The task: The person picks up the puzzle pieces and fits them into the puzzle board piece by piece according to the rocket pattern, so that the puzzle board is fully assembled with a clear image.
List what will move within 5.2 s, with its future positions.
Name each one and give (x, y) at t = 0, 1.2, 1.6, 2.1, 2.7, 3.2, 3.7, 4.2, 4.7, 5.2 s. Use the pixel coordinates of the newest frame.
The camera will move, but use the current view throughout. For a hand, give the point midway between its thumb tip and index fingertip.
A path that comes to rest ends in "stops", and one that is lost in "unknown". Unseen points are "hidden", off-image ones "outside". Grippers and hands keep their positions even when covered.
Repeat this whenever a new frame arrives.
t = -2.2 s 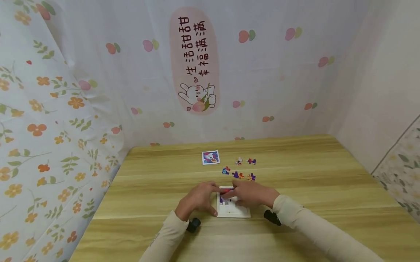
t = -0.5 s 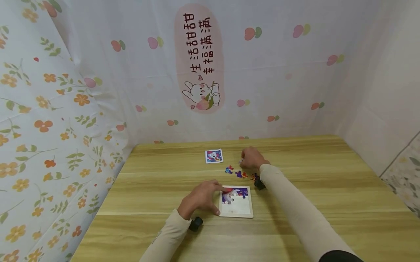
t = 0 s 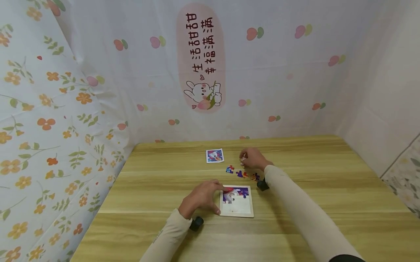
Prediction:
white puzzle piece with face detail: (243, 159) (237, 194) (236, 199) stops
right hand: (244, 161) (241, 190) (239, 195) (239, 196) (236, 201) (242, 186) (258, 163) stops

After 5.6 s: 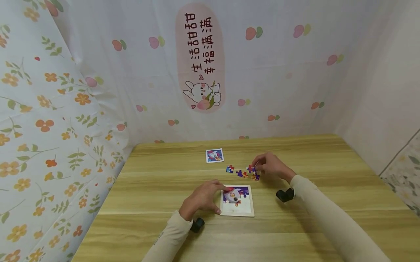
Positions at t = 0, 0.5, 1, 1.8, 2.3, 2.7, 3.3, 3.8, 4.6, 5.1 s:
red and purple puzzle piece: (251, 169) (249, 186) (245, 197) stops
right hand: (258, 168) (254, 184) (251, 195) (250, 196) (247, 198) (244, 201) (244, 200) (235, 173) stops

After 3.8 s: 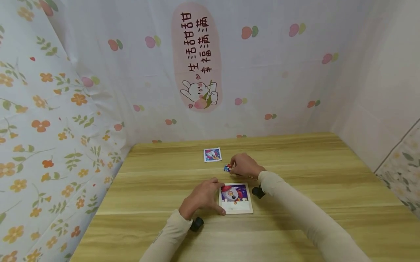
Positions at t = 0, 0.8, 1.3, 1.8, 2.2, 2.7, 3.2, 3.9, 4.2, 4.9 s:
blue puzzle piece with red tip: (228, 168) (226, 169) (227, 171) (230, 182) (229, 189) (226, 198) (226, 205) stops
right hand: (232, 171) (231, 170) (231, 169) (234, 178) (234, 185) (231, 193) (228, 200) (229, 204) (229, 206) (241, 177)

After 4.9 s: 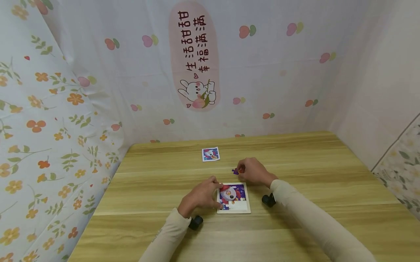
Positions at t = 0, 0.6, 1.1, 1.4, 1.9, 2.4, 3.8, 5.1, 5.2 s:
purple puzzle piece with orange end: (236, 172) (236, 172) (236, 174) (236, 177) (236, 191) (235, 202) (233, 206) stops
right hand: (240, 176) (242, 174) (242, 173) (242, 176) (241, 189) (241, 200) (238, 199) (252, 175) (252, 175)

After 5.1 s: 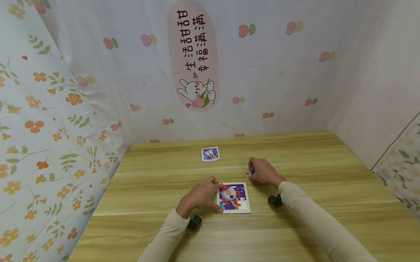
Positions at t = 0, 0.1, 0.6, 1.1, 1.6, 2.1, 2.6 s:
yellow and purple puzzle piece: (250, 173) (250, 173) (250, 175) (246, 182) (241, 196) (240, 203) (242, 205)
right hand: (252, 175) (252, 175) (255, 172) (250, 180) (249, 192) (247, 199) (243, 201)

